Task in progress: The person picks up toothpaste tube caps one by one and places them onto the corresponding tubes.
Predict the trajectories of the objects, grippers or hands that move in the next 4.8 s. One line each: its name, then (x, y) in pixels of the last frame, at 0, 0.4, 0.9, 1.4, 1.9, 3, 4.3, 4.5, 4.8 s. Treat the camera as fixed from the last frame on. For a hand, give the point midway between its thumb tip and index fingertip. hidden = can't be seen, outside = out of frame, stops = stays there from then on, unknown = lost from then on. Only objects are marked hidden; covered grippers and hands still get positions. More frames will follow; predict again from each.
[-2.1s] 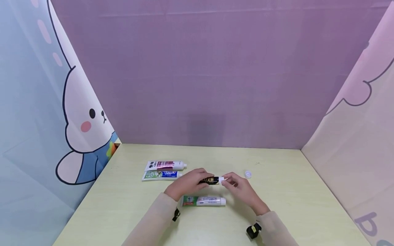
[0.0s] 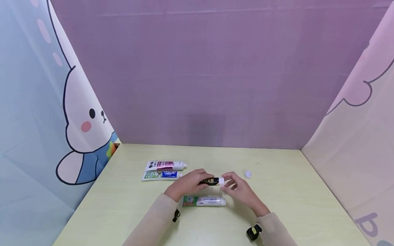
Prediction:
black toothpaste tube: (206, 181) (206, 182) (206, 181) (206, 180) (205, 181) (203, 186) stops
wide white toothpaste cap: (222, 181) (222, 182) (222, 181) (222, 180) (222, 179) (222, 186) stops
left hand: (210, 182) (210, 183) (210, 182) (210, 181) (210, 182) (205, 188) (204, 191) (203, 190) (201, 188)

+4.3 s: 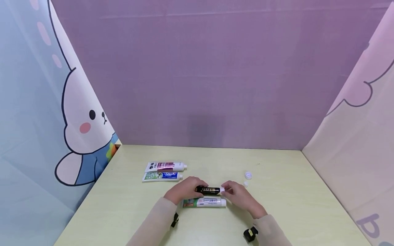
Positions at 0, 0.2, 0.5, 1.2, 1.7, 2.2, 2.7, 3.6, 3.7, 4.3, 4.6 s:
blue and green Crest toothpaste tube: (162, 176) (162, 176) (162, 176) (162, 176) (162, 176) (162, 176) (162, 176) (173, 172) (175, 172) (188, 173) (193, 173)
left hand: (205, 192) (204, 192) (201, 189) (182, 178) (169, 178) (168, 179) (168, 177) (178, 173) (182, 173) (194, 175) (200, 175)
right hand: (220, 191) (221, 191) (222, 190) (229, 189) (232, 189) (233, 189) (235, 188) (241, 187) (242, 187) (245, 185) (246, 183)

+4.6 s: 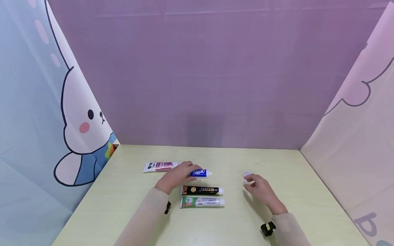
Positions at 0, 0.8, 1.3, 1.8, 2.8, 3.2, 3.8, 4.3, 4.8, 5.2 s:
blue and green Crest toothpaste tube: (192, 173) (195, 174) (196, 174) (197, 174) (198, 174) stops
small white toothpaste cap: (245, 183) (244, 183) (244, 184) (243, 183) (233, 179) (227, 178) (222, 177) (220, 176) stops
left hand: (198, 175) (201, 177) (202, 177) (202, 176) (205, 176) stops
right hand: (244, 183) (243, 185) (243, 186) (242, 186) (230, 181) (225, 180) (220, 179) (218, 178) (218, 177) (218, 174)

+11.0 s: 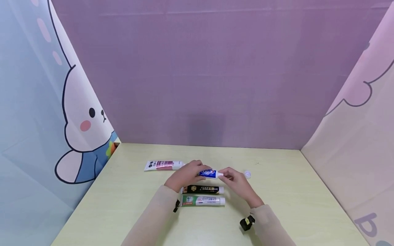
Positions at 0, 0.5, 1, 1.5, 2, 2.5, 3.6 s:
left hand: (208, 175) (206, 172) (199, 171) (199, 176) (199, 179) (199, 179) (184, 167)
right hand: (218, 175) (220, 174) (222, 172) (222, 177) (220, 181) (221, 180) (226, 178)

